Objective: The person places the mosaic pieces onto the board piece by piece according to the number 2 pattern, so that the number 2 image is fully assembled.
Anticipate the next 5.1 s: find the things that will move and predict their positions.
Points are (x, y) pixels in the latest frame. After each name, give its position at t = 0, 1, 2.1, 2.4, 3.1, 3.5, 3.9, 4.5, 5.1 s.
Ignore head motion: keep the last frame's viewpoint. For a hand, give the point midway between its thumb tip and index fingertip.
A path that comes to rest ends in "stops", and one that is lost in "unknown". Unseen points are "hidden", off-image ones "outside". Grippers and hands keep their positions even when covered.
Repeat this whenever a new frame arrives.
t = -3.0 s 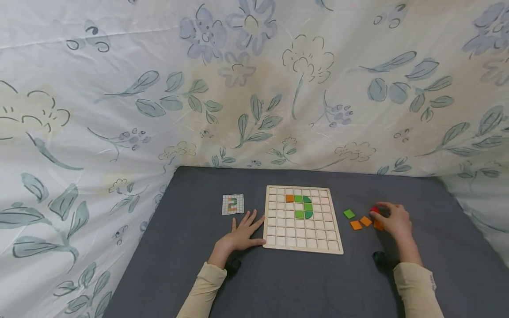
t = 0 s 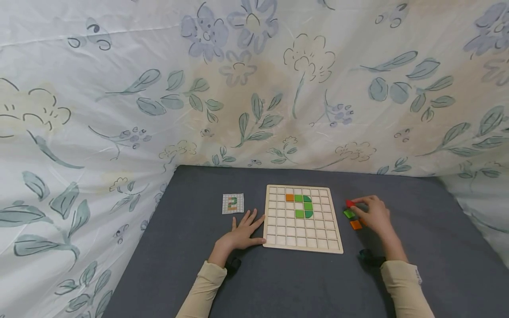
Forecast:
red quarter-circle tile: (350, 204) (324, 205) (299, 210) (295, 212) (291, 214) stops
right hand: (355, 206) (328, 206) (303, 212) (299, 213) (296, 213) stops

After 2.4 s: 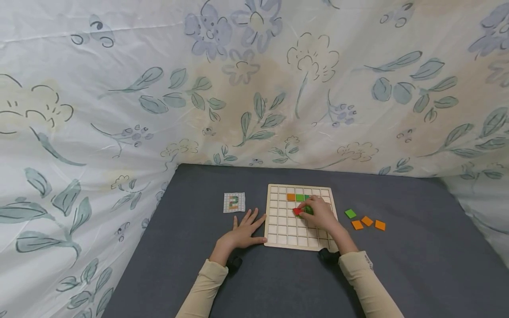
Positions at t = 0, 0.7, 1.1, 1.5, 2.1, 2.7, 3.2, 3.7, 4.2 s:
right hand: (301, 213) (297, 213) (298, 212) (297, 214) (294, 213) (295, 213) (306, 212) (320, 209) (335, 207)

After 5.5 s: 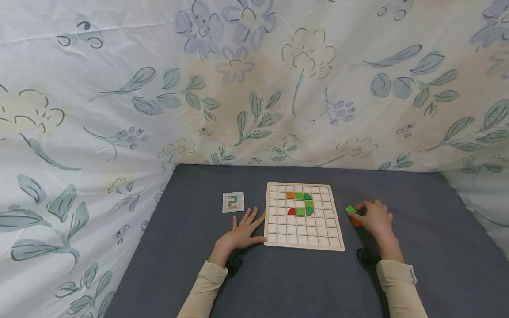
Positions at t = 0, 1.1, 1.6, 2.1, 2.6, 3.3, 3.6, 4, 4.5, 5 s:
green square tile: (351, 210) (340, 206) (330, 206) (319, 209) (310, 214) (300, 217) (295, 219) stops
right hand: (356, 213) (346, 208) (335, 209) (325, 211) (314, 216) (303, 219) (299, 221) (295, 222) (296, 221) (301, 220)

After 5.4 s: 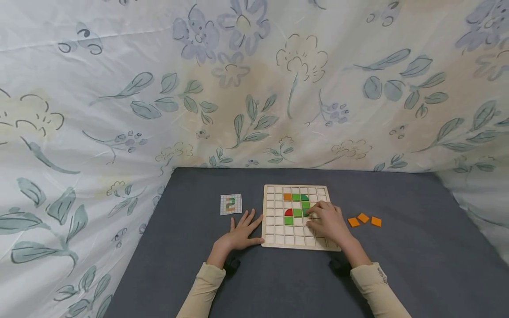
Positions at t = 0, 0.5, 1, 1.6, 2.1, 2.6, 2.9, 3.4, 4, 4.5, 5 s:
orange square tile: (353, 222) (353, 222) (353, 222) (353, 222) (353, 222) (352, 222) (349, 221) (344, 216) (335, 215) (325, 217) (315, 219)
right hand: (308, 220) (321, 219) (333, 219) (346, 221) (357, 224) (358, 225) (357, 223) (350, 219) (340, 219) (330, 221) (320, 222)

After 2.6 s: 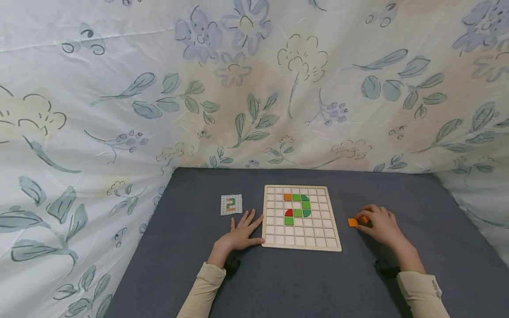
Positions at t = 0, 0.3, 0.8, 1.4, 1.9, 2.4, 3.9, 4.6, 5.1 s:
orange square tile: (352, 222) (350, 220) (344, 216) (335, 215) (325, 217) (315, 219) (291, 228) stops
right hand: (359, 225) (357, 223) (351, 219) (341, 218) (331, 220) (320, 221) (296, 231) (295, 233) (300, 230)

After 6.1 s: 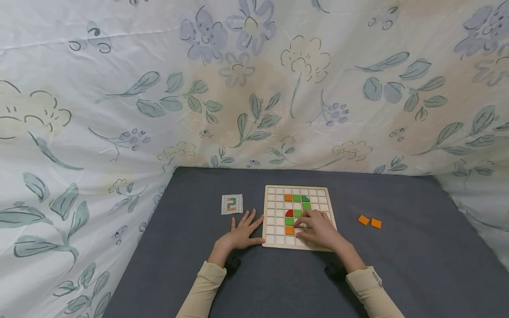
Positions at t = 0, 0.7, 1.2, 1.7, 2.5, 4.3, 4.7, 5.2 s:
orange square tile: (363, 220) (363, 220) (363, 220) (364, 221) (364, 222) (352, 219) (340, 221) (327, 223)
right hand: (297, 233) (313, 228) (327, 224) (341, 222) (363, 221) (357, 222) (343, 223) (330, 226)

